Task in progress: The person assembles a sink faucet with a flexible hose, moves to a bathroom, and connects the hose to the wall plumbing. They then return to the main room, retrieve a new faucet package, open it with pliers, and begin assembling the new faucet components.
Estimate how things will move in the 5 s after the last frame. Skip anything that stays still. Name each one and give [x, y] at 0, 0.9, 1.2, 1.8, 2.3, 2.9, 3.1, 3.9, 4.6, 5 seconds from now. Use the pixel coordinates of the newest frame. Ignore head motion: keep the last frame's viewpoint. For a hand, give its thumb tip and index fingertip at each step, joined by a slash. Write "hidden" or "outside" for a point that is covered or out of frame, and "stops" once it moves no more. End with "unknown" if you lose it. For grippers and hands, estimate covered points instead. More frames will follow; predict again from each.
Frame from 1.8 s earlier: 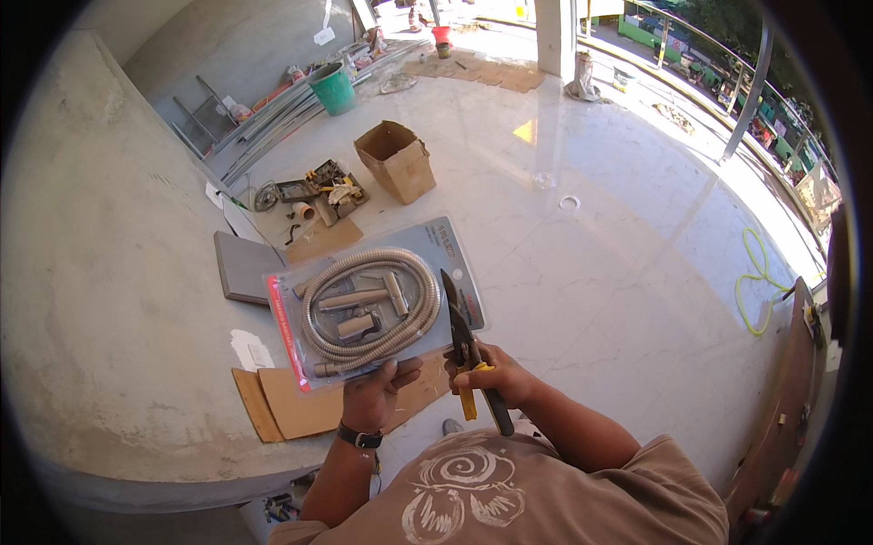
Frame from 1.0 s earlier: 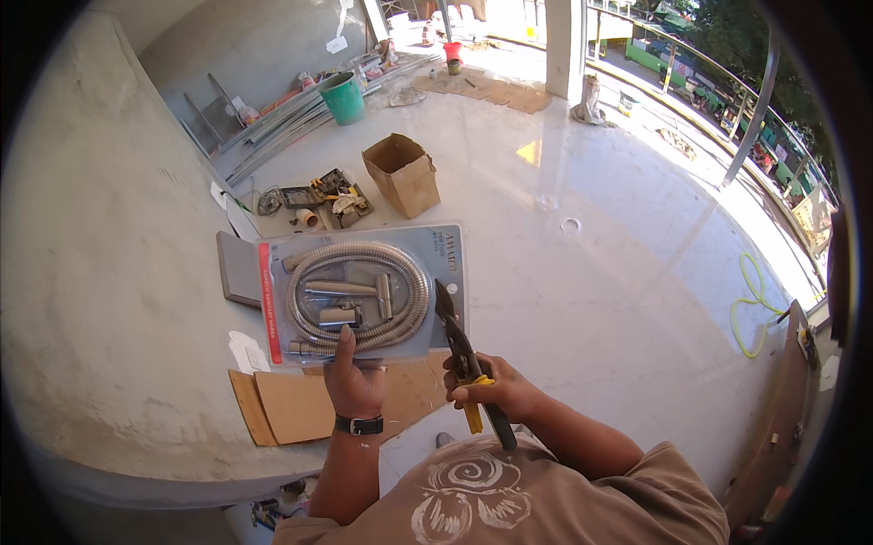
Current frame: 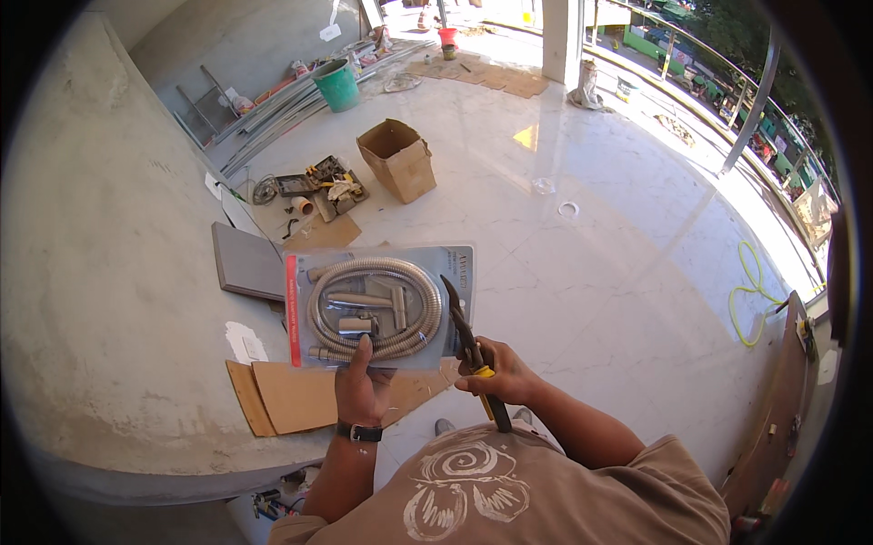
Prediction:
clear plastic blister package with red stripe: [379, 308] [399, 330] [402, 335] [398, 348] [403, 350] [396, 357] [396, 360] [407, 365] [419, 382] [427, 380]
yellow and black tin snips: [473, 357] [499, 360] [499, 363] [503, 372] [493, 372] [487, 361] [483, 352] [492, 346] [488, 350] [503, 374]
coiled flexible metal hose: [374, 311] [393, 334] [400, 342] [405, 354] [411, 358] [402, 363] [402, 369] [412, 374] [424, 389] [432, 390]
metal bidet sprayer head: [371, 301] [397, 328] [403, 337] [409, 349] [412, 353] [404, 356] [403, 363] [412, 367] [425, 382] [433, 383]
small chrome holder bracket: [356, 327] [374, 343] [380, 350] [386, 358] [390, 363] [382, 367] [380, 373] [391, 377] [404, 390] [411, 386]
left hand: [360, 341]/[368, 325] [377, 361]/[377, 339] [380, 367]/[378, 344] [383, 377]/[390, 356] [386, 381]/[397, 362] [379, 382]/[384, 361] [376, 386]/[382, 365] [389, 391]/[392, 371] [398, 404]/[404, 385] [402, 400]/[412, 376]
right hand: [461, 386]/[460, 363] [489, 392]/[490, 370] [492, 397]/[495, 374] [496, 405]/[494, 381] [485, 400]/[482, 379] [485, 388]/[479, 374] [481, 378]/[471, 367] [495, 366]/[473, 361] [486, 360]/[472, 364] [490, 390]/[489, 383]

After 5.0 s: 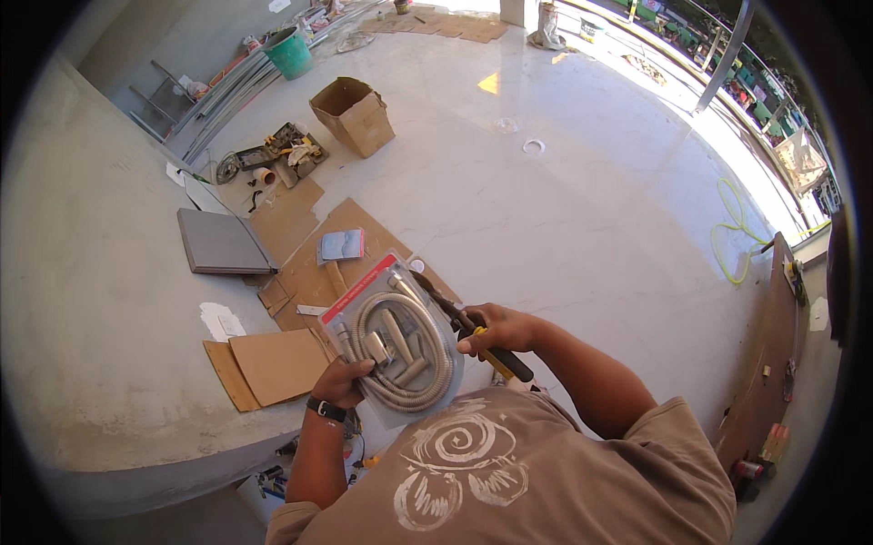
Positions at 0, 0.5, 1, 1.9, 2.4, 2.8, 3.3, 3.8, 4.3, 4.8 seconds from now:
clear plastic blister package with red stripe: [393, 341] [362, 369] [346, 380] [351, 391] [363, 401] [370, 398] [373, 403] [365, 425] [368, 404] [356, 465]
yellow and black tin snips: [471, 327] [441, 351] [436, 361] [454, 382] [443, 389] [436, 379] [435, 362] [427, 345] [407, 344] [379, 425]
coiled flexible metal hose: [400, 350] [368, 381] [347, 389] [350, 402] [361, 412] [367, 409] [373, 414] [370, 428] [371, 405] [360, 464]
metal bidet sprayer head: [400, 343] [372, 377] [353, 389] [354, 406] [365, 414] [371, 411] [376, 414] [368, 428] [370, 400] [358, 459]
small chrome holder bracket: [377, 349] [348, 373] [329, 377] [337, 389] [351, 397] [357, 396] [358, 402] [351, 431] [358, 412] [356, 475]
left hand: [368, 366]/[378, 338] [333, 389]/[348, 360] [310, 386]/[329, 361] [323, 373]/[327, 350] [335, 383]/[343, 366] [344, 381]/[351, 363] [343, 388]/[344, 374] [336, 435]/[341, 423] [343, 425]/[349, 417] [360, 485]/[358, 480]
right hand: [457, 347]/[459, 337] [427, 390]/[438, 352] [433, 403]/[435, 366] [444, 416]/[453, 384] [433, 415]/[439, 395] [424, 400]/[426, 386] [432, 384]/[433, 373] [423, 333]/[411, 347] [401, 356]/[393, 349] [386, 433]/[364, 428]

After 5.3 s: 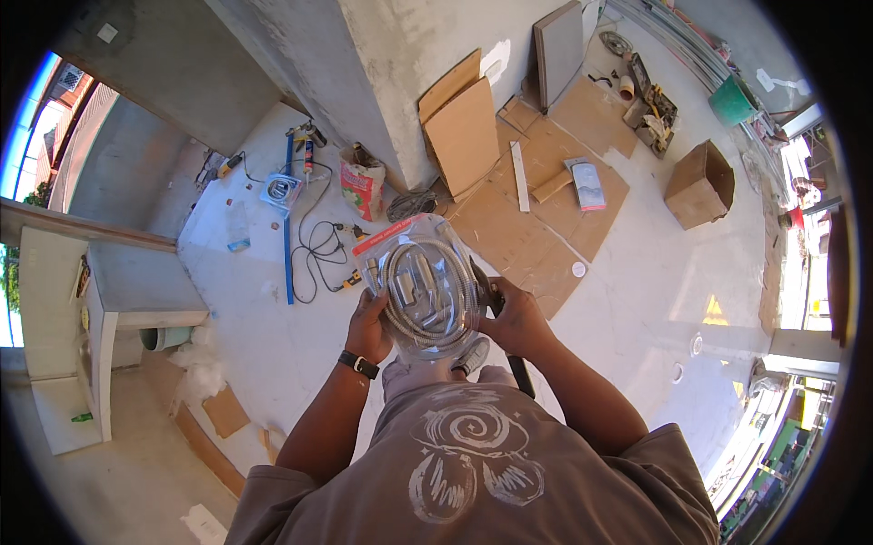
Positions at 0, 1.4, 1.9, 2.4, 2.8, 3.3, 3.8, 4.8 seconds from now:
clear plastic blister package with red stripe: [423, 286] [417, 291] [405, 270] [476, 247] [585, 188] [665, 150] [682, 103] [685, 101]
yellow and black tin snips: [499, 311] [506, 335] [476, 317] [528, 301] [601, 251] [707, 214] [718, 154] [654, 132]
coiled flexible metal hose: [427, 292] [418, 296] [407, 276] [478, 255] [586, 195] [666, 156] [683, 107] [687, 103]
metal bidet sprayer head: [428, 285] [416, 293] [410, 276] [481, 254] [587, 192] [669, 157] [685, 108] [688, 104]
small chrome holder bracket: [408, 287] [401, 296] [392, 275] [461, 251] [573, 184] [660, 148] [678, 100] [683, 97]
left hand: [385, 291]/[388, 278] [389, 296]/[395, 283] [386, 282]/[382, 269] [465, 276]/[464, 255] [576, 208]/[569, 193] [662, 159]/[654, 149] [680, 106]/[674, 100] [690, 99]/[680, 98]
right hand: [466, 324]/[486, 286] [483, 305]/[488, 297] [440, 290]/[447, 273] [520, 267]/[518, 262] [623, 216]/[614, 222] [744, 182]/[721, 172] [743, 136]/[730, 130] [667, 133]/[668, 141]

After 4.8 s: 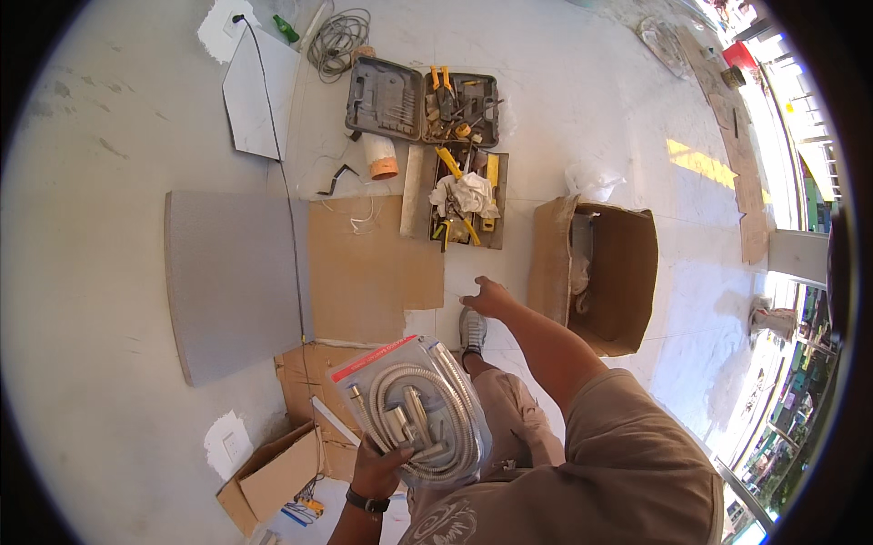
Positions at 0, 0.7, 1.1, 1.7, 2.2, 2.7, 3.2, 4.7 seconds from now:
clear plastic blister package with red stripe: [412, 411] [464, 426] [569, 453] [658, 525] [666, 541] [669, 540] [661, 537] outside
coiled flexible metal hose: [417, 420] [493, 544] outside outside outside outside outside outside
metal bidet sprayer head: [420, 421] [494, 544] outside outside outside outside outside outside
small chrome holder bracket: [397, 425] outside outside outside outside outside hidden hidden
left hand: [408, 449]/[394, 416] outside/[476, 541] outside outside outside outside outside outside
right hand: [461, 303]/[479, 280] [579, 499]/[579, 504] outside/[618, 533] outside outside outside outside outside

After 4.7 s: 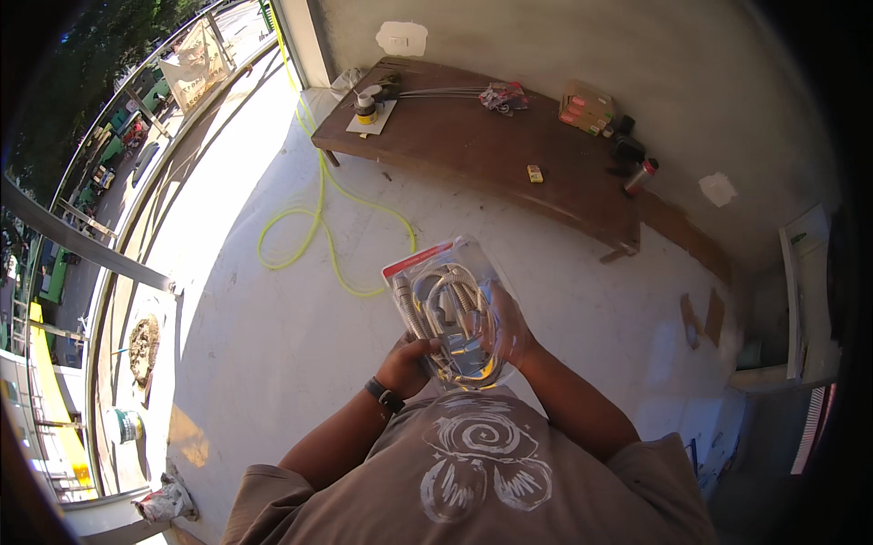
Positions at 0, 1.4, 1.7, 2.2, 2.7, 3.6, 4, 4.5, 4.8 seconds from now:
clear plastic blister package with red stripe: [447, 309] [570, 161] [626, 176] [676, 295] [676, 401] [713, 498] [713, 498] hidden hidden
coiled flexible metal hose: [452, 320] [645, 267] [629, 321] [646, 386] [678, 442] [733, 462] [733, 423] [697, 354] [655, 286]
metal bidet sprayer head: [465, 311] hidden hidden hidden hidden [729, 464] [718, 424] [694, 364] [655, 293]
small chrome holder bracket: hidden hidden hidden hidden hidden [741, 466] [740, 417] [718, 317] [655, 237]
left hand: [433, 344]/[449, 317] [595, 146]/[592, 150] [651, 162]/[648, 167] [711, 297]/[708, 293] [721, 403]/[716, 396] [738, 463]/[731, 466] [734, 417]/[731, 428] [713, 319]/[710, 327] [654, 241]/[644, 244]
right hand: [471, 296]/[467, 294] [652, 267]/[650, 277] [630, 325]/[627, 325] [645, 390]/[644, 391] [675, 450]/[673, 448] [734, 466]/[728, 470] [736, 426]/[730, 431] [704, 365]/[701, 365] [664, 295]/[660, 298]

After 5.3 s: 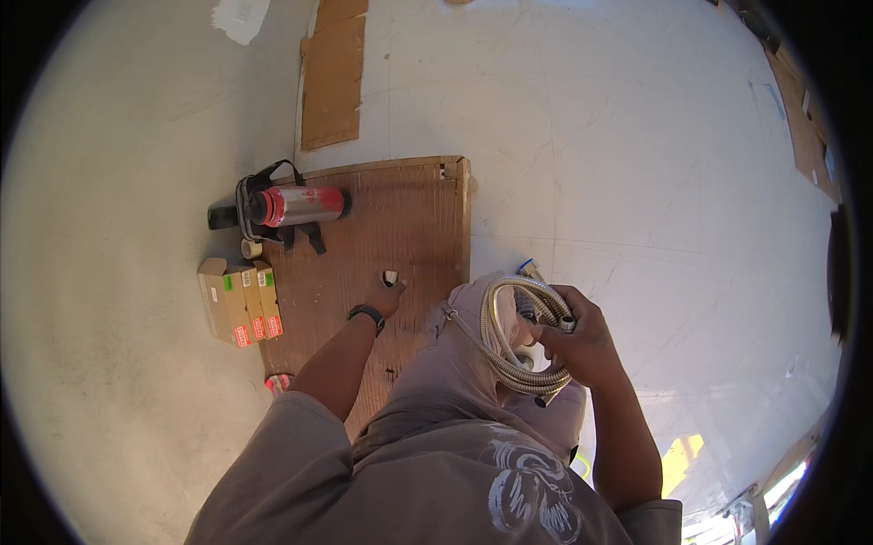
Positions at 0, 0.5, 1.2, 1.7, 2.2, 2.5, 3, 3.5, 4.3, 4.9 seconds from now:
coiled flexible metal hose: [524, 335] [566, 335] [548, 404] [548, 404] [504, 404] [446, 420] [413, 340] [405, 317] [383, 306] [385, 280]
metal bidet sprayer head: [552, 375] [568, 368] [543, 432] [548, 436] [504, 434] [453, 448] [428, 351] [418, 324] [418, 311] [425, 278]
small chrome holder bracket: [390, 278] [390, 252] [388, 264] stops
left hand: [405, 281]/[390, 273] [397, 252]/[383, 241] [407, 353]/[405, 335] [372, 372]/[375, 374] [368, 370]/[370, 361] [378, 358]/[388, 343] [414, 375]/[421, 336] [401, 336]/[405, 325] [360, 295]/[363, 287] [382, 324]/[381, 311]
right hand: [537, 333]/[543, 301] [576, 337]/[586, 318] [557, 411]/[572, 388] [558, 411]/[567, 389] [506, 412]/[527, 383] [445, 429]/[464, 389] [409, 328]/[424, 306] [417, 315]/[423, 296] [416, 319]/[434, 307] [436, 277]/[442, 282]

